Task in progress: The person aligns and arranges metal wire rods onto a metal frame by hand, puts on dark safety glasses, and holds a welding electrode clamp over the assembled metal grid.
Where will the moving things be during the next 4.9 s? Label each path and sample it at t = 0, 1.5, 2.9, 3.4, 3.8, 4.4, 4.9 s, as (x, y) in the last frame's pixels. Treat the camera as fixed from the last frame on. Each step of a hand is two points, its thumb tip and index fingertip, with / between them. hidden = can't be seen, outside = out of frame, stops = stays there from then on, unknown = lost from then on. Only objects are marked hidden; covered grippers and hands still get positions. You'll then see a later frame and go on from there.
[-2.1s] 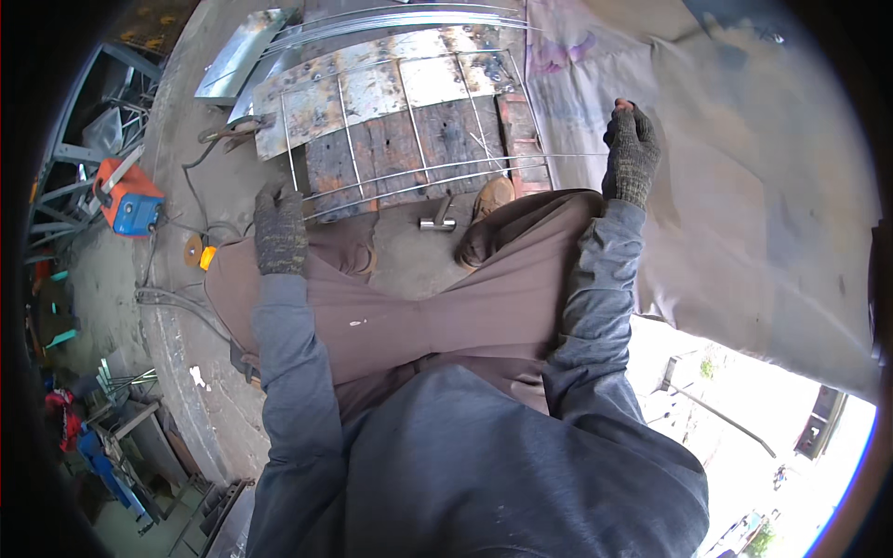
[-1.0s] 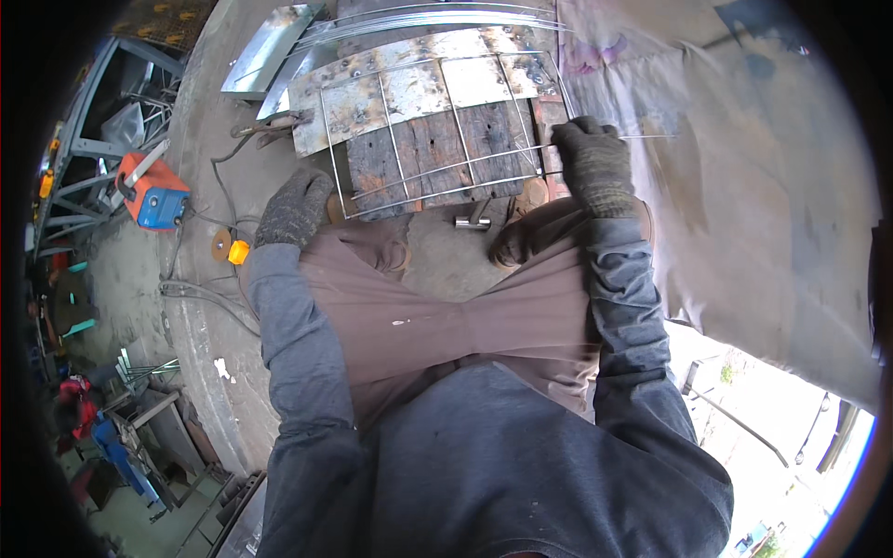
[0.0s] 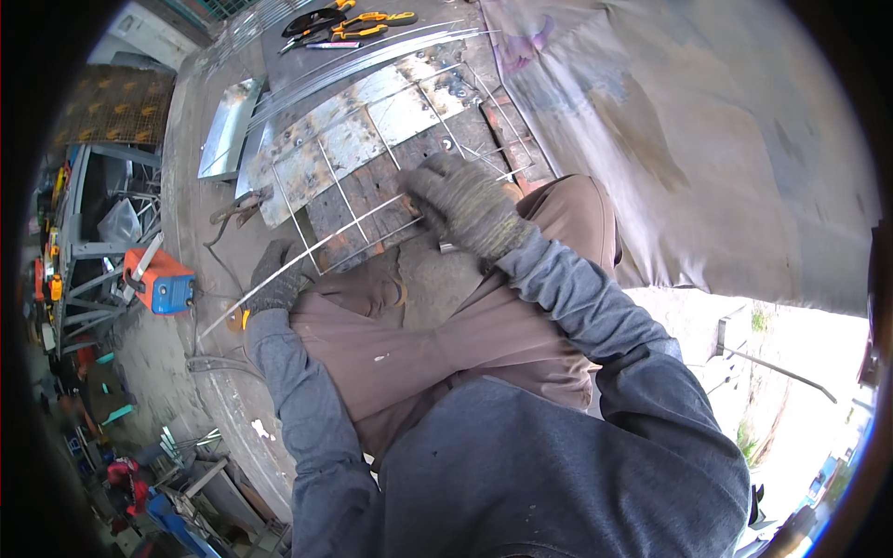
thin metal wire rod: hidden hidden hidden hidden (363, 49) (355, 49) (358, 190)
left hand: (297, 249)/(289, 246) (320, 231)/(309, 242) (318, 244)/(314, 236) (319, 238)/(313, 247) (327, 221)/(318, 231) (320, 220)/(314, 230) (241, 252)/(224, 245)
right hand: (422, 208)/(401, 185) (508, 162)/(496, 148) (450, 199)/(442, 186) (429, 139)/(434, 130) (369, 64)/(368, 60) (360, 56)/(349, 47) (384, 191)/(359, 171)

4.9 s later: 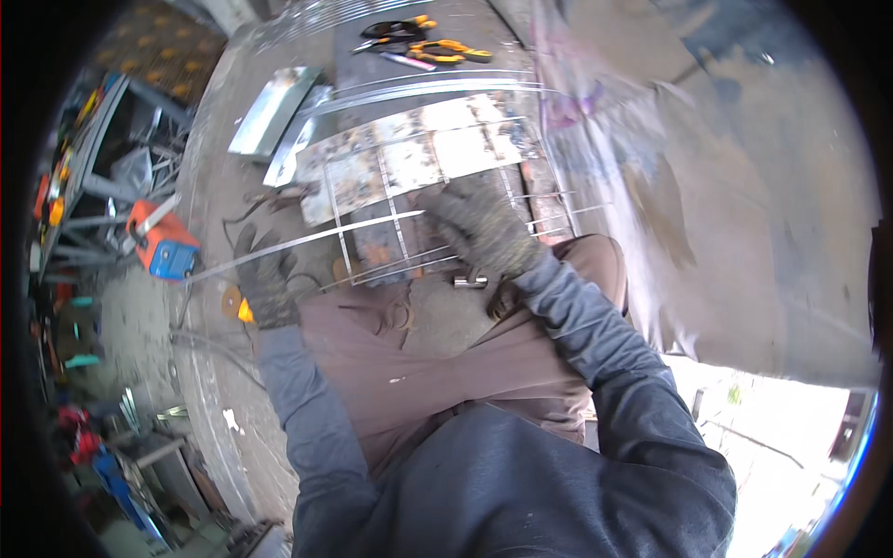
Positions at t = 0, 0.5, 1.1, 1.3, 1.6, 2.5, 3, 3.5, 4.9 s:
thin metal wire rod: (419, 213) (422, 231) (463, 203) (453, 193) (462, 204) (476, 208) (476, 208) (475, 210) (459, 221)
left hand: (272, 240)/(253, 227) (237, 258)/(225, 244) (253, 250)/(228, 243) (274, 235)/(245, 226) (328, 234)/(311, 209) (378, 260)/(361, 222) (389, 261)/(376, 234) (400, 264)/(380, 234) (314, 175)/(313, 175)
right hand: (442, 221)/(425, 196) (421, 241)/(408, 221) (468, 210)/(461, 199) (510, 197)/(503, 187) (541, 195)/(534, 189) (550, 200)/(545, 192) (547, 197)/(544, 192) (545, 196)/(542, 191) (428, 95)/(433, 87)

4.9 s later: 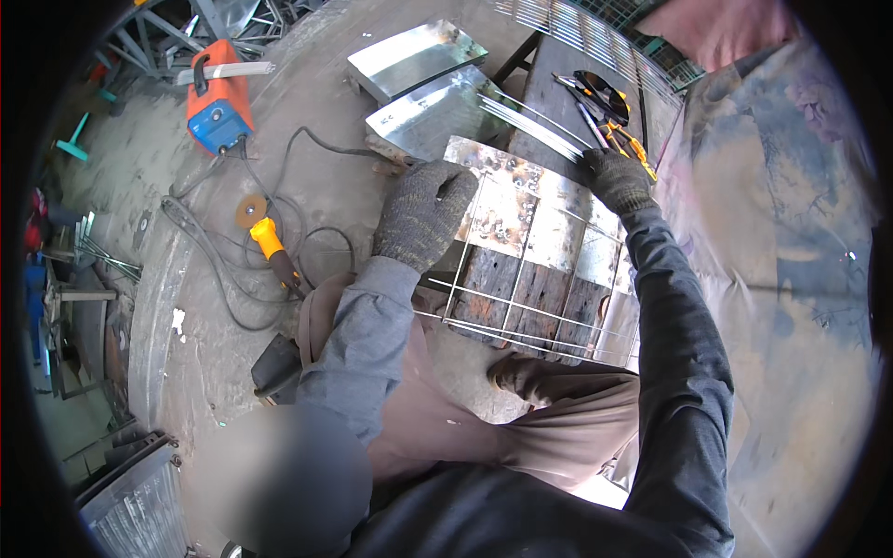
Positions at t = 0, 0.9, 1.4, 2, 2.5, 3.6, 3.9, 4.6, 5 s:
thin metal wire rod: (593, 151) (619, 191) (568, 305) (582, 304) (560, 299) (567, 308) (557, 306) stops
left hand: (470, 184)/(461, 178) (441, 176)/(437, 175) (403, 217)/(398, 203) (474, 288)/(485, 269) (498, 325)/(504, 279) (493, 319)/(489, 272) (482, 289)/(478, 262) (499, 274)/(496, 261) (500, 274)/(496, 262)
right hand: (581, 169)/(586, 163) (608, 243)/(610, 207) (552, 321)/(559, 285) (582, 314)/(580, 290) (573, 313)/(567, 290) (569, 301)/(574, 292) (594, 292)/(598, 284) (594, 166)/(592, 156) (588, 161)/(593, 147)

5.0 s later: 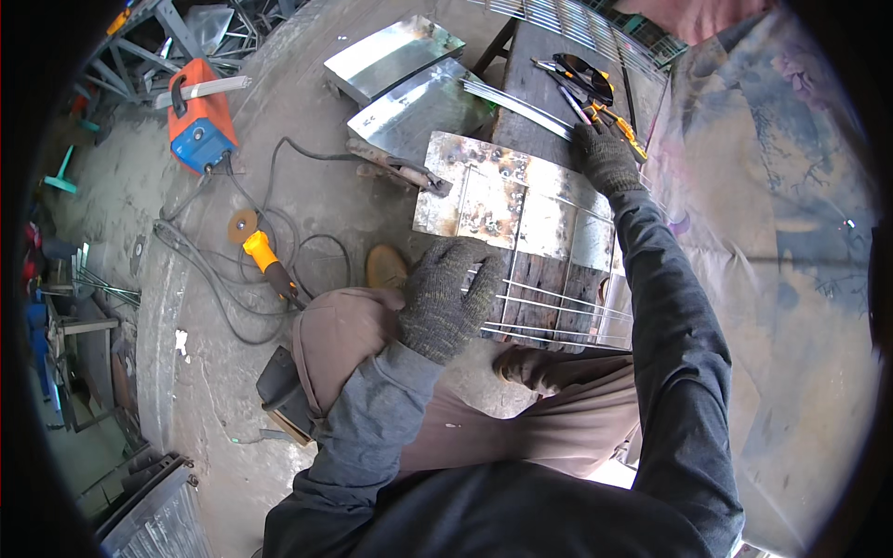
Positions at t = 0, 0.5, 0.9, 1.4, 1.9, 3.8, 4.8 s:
thin metal wire rod: hidden hidden (580, 141) (587, 148) (633, 232) (600, 302) (574, 300)
left hand: (494, 268)/(489, 256) (501, 275)/(496, 261) (499, 279)/(499, 265) (498, 274)/(494, 259) (457, 258)/(449, 243) (461, 269)/(453, 240) (493, 304)/(483, 259)
right hand: (577, 144)/(581, 129) (578, 145)/(577, 137) (576, 144)/(579, 138) (582, 152)/(580, 141) (604, 221)/(602, 191) (573, 297)/(568, 266) (568, 282)/(571, 270)

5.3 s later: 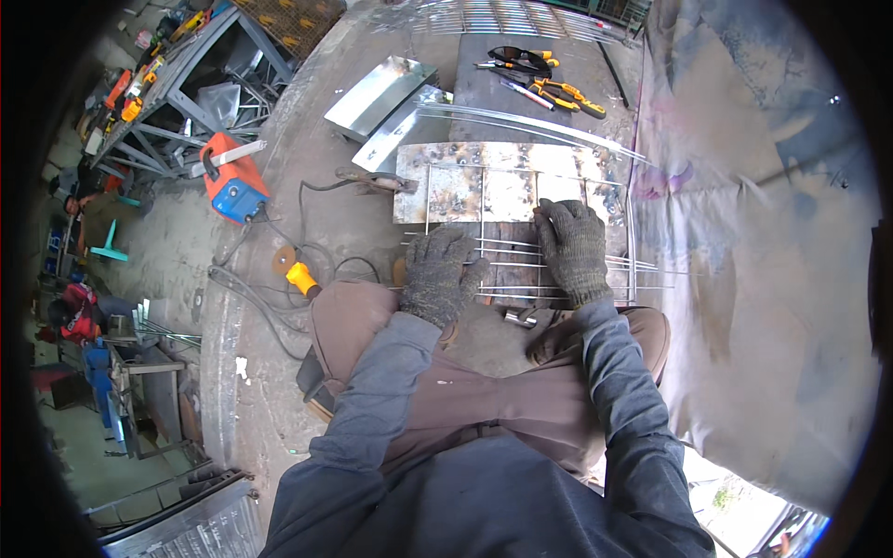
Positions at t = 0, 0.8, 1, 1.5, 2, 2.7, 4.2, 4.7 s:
thin metal wire rod: (526, 244) (493, 235) (493, 235) hidden hidden hidden hidden hidden
thin metal wire rod: hidden (504, 112) (488, 210) (527, 232) (550, 234) (532, 232) (537, 245) (537, 245)
left hand: (479, 268)/(469, 244) (488, 272)/(486, 259) (459, 254)/(455, 241) (448, 260)/(438, 230) (434, 246)/(408, 220) (489, 274)/(472, 232) (500, 273)/(476, 235) (502, 279)/(480, 241)
right hand: (541, 218)/(544, 206) (502, 116)/(503, 107) (498, 219)/(490, 190) (537, 249)/(532, 223) (564, 246)/(557, 228) (564, 245)/(558, 228) (549, 126)/(547, 117) (540, 124)/(540, 119)

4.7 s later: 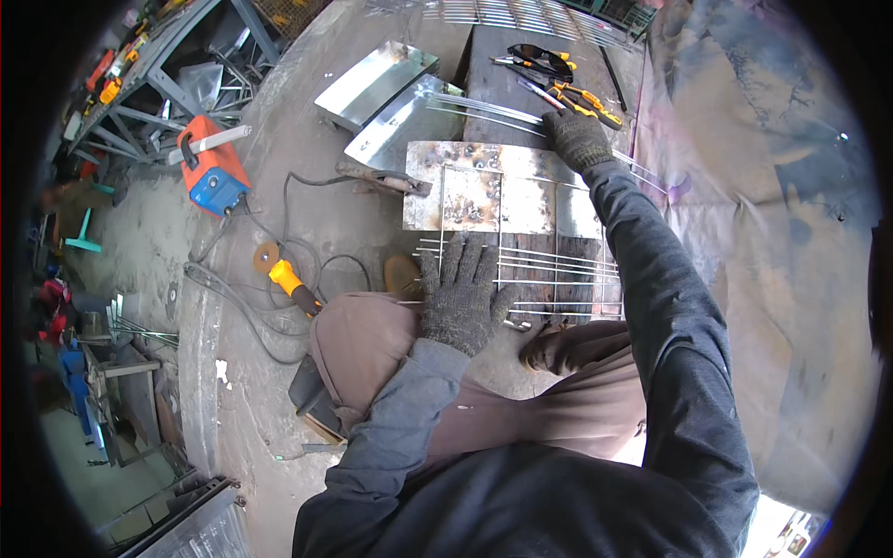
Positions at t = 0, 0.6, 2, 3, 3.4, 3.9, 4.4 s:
thin metal wire rod: (551, 123) (526, 102) (539, 266) (556, 245) stops
left hand: (515, 292)/(492, 250) (506, 294)/(486, 247) (464, 288)/(461, 250) (512, 276)/(493, 232) (506, 277)/(480, 233) (508, 279)/(479, 235) (521, 283)/(496, 241)
right hand: (555, 129)/(554, 122) (532, 117)/(521, 98) (494, 287)/(479, 251) (582, 257)/(572, 237) (566, 253)/(563, 236) (568, 231)/(569, 222) (573, 135)/(569, 127)

